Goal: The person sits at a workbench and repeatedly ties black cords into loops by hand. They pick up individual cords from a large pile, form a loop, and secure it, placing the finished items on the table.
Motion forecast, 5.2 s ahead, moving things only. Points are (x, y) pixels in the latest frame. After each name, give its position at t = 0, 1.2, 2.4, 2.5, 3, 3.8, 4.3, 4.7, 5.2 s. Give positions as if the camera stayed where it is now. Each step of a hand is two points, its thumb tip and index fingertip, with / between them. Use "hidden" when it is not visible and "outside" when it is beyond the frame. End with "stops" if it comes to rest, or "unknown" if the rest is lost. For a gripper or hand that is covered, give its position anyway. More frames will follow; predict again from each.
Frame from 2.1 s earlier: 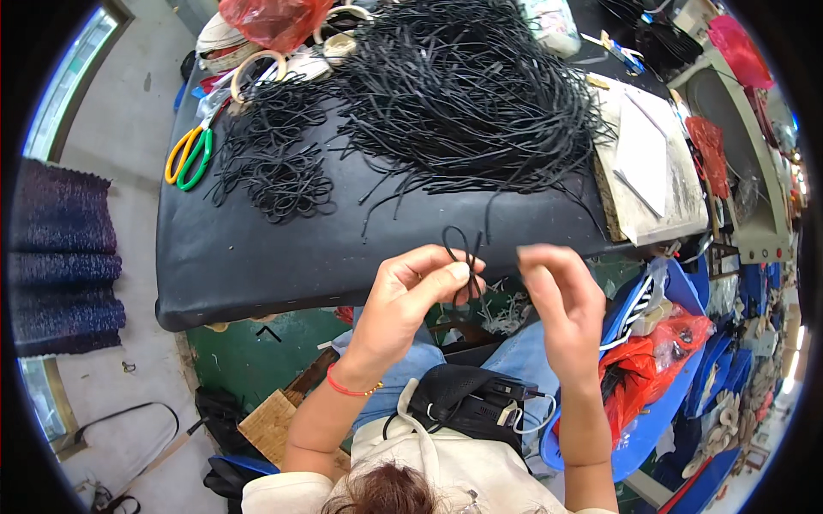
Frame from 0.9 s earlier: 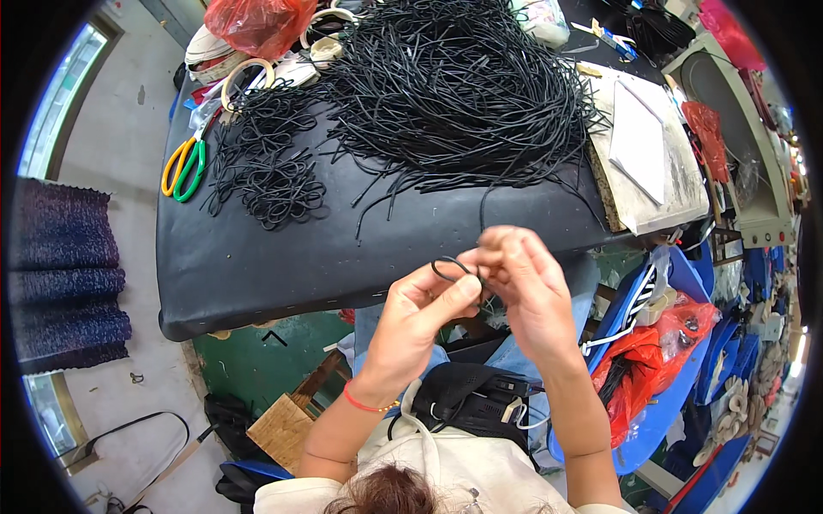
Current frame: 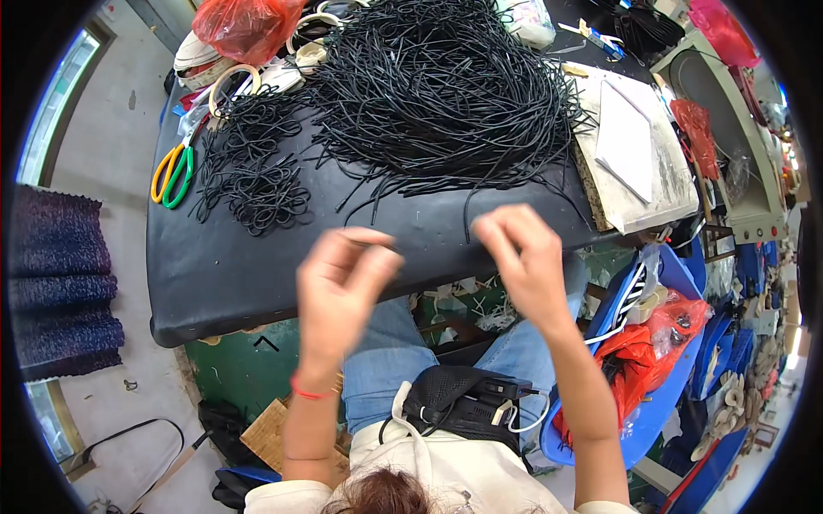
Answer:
black cord: (471, 197) (408, 252) (437, 270) (428, 269) (422, 279) (466, 309) (447, 313) (510, 337) (511, 283)
left hand: (387, 250)/(387, 244) (406, 261)/(422, 255) (423, 284)/(435, 265) (419, 280)/(428, 260) (417, 283)/(416, 266) (453, 321)/(452, 304) (455, 320)/(455, 316) (473, 330)/(468, 324) (516, 294)/(520, 269)
right hand: (491, 229)/(493, 224) (431, 269)/(422, 251) (459, 283)/(452, 270) (457, 299)/(445, 279) (438, 290)/(438, 283) (462, 272)/(461, 277) (464, 291)/(469, 312) (522, 296)/(519, 324) (538, 270)/(523, 282)

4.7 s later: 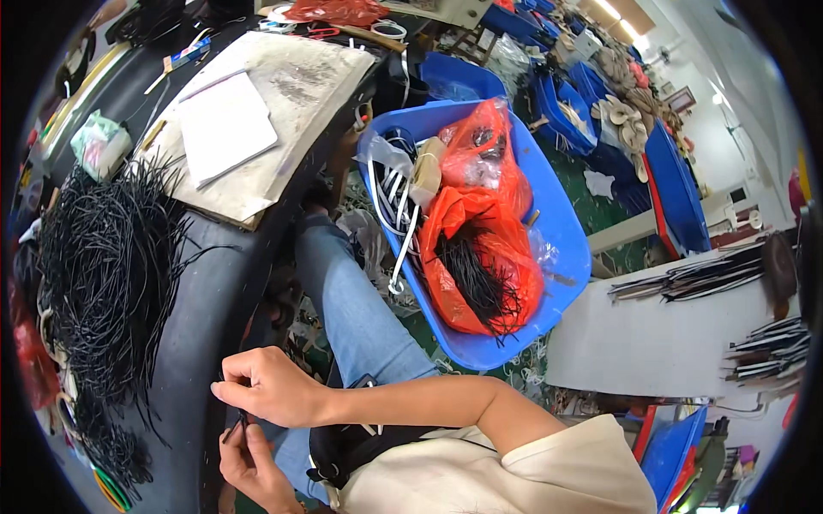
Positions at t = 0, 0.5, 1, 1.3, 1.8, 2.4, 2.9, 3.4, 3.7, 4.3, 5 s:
black cord: (242, 420) (199, 396) (221, 416) (221, 416) (229, 404) (215, 403) (207, 400) hidden hidden hidden hidden
black cord: hidden hidden hidden hidden hidden hidden hidden (149, 344) (159, 354) (157, 401) (158, 424)
left hand: (240, 428)/(240, 422) (208, 396)/(195, 376) (214, 419)/(230, 407) (214, 421)/(226, 406) (233, 413)/(230, 393) (213, 419)/(215, 405) (185, 414)/(205, 396) (128, 471)/(117, 474) (157, 425)/(144, 416) (172, 432)/(168, 418) (161, 427)/(162, 418)
right hand: (215, 389)/(247, 397) (196, 368)/(205, 381) (190, 386)/(208, 408) (184, 380)/(206, 404) (213, 388)/(214, 388) (206, 374)/(215, 387) (194, 353)/(208, 388) (154, 342)/(146, 337) (161, 339)/(150, 331) (163, 377)/(140, 383) (186, 402)/(170, 398)

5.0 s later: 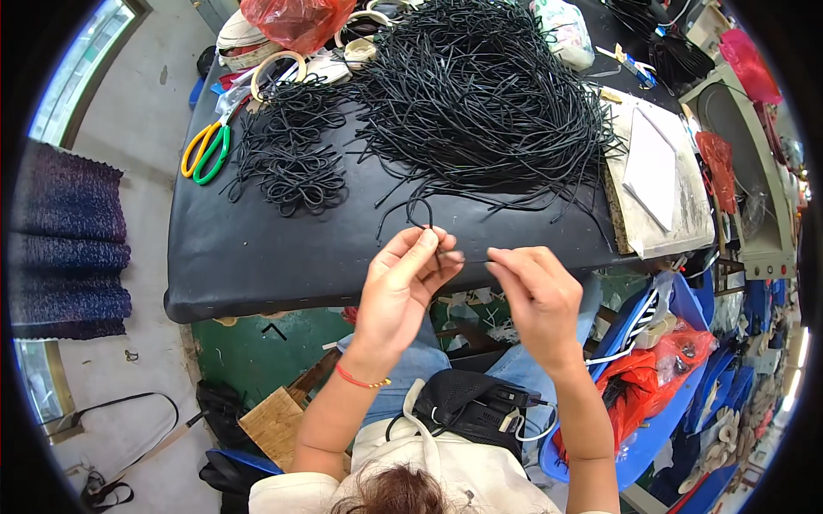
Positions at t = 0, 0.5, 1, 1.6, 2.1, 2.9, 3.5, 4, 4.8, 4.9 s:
black cord: (435, 236) (466, 266) (469, 267) (475, 269) (480, 283) (471, 287) (495, 301) (493, 302) (486, 261) (492, 274)
left hand: (435, 242)/(449, 241) (464, 270)/(474, 275) (460, 273)/(469, 271) (464, 277)/(478, 255) (467, 290)/(476, 277) (474, 299)/(462, 264) (482, 317)/(483, 304) (486, 315)/(492, 309) (496, 270)/(504, 263) (494, 277)/(504, 282)
right hand: (495, 271)/(497, 253) (492, 286)/(484, 263) (500, 281)/(497, 265) (492, 296)/(489, 281) (484, 314)/(480, 299) (483, 283)/(493, 256) (510, 267)/(499, 282) (507, 273)/(509, 304) (525, 249)/(520, 253) (516, 258)/(504, 249)

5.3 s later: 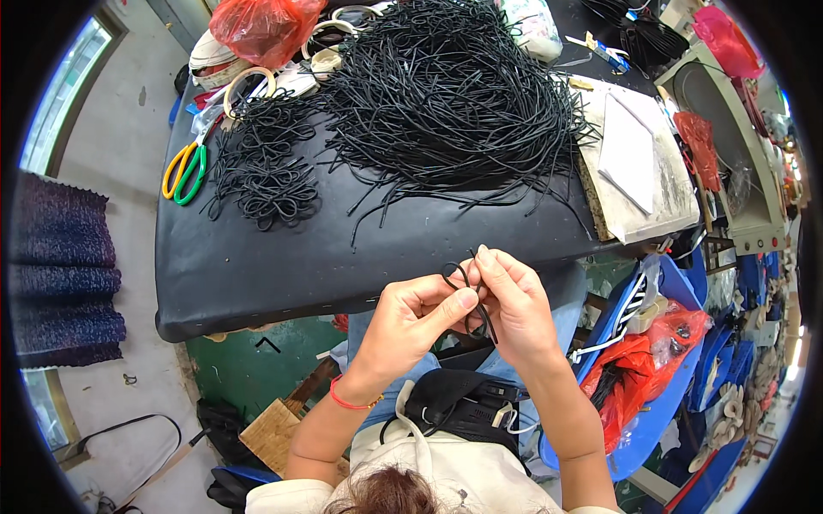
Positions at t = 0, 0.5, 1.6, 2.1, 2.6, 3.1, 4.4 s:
black cord: (473, 293) (470, 270) (467, 280) hidden hidden hidden hidden
black cord: hidden hidden hidden (463, 204) (442, 209) (427, 225) (466, 276)
left hand: (469, 294)/(478, 302) (461, 273)/(467, 267) (464, 284)/(463, 287) (330, 209)/(312, 186) (377, 222)/(380, 214) (422, 233)/(436, 225) (442, 290)/(451, 275)
right hand: (488, 248)/(471, 277) (502, 274)/(485, 268) (487, 270)/(473, 279) (482, 213)/(478, 203) (470, 211)/(462, 192) (451, 244)/(445, 226) (485, 257)/(482, 249)

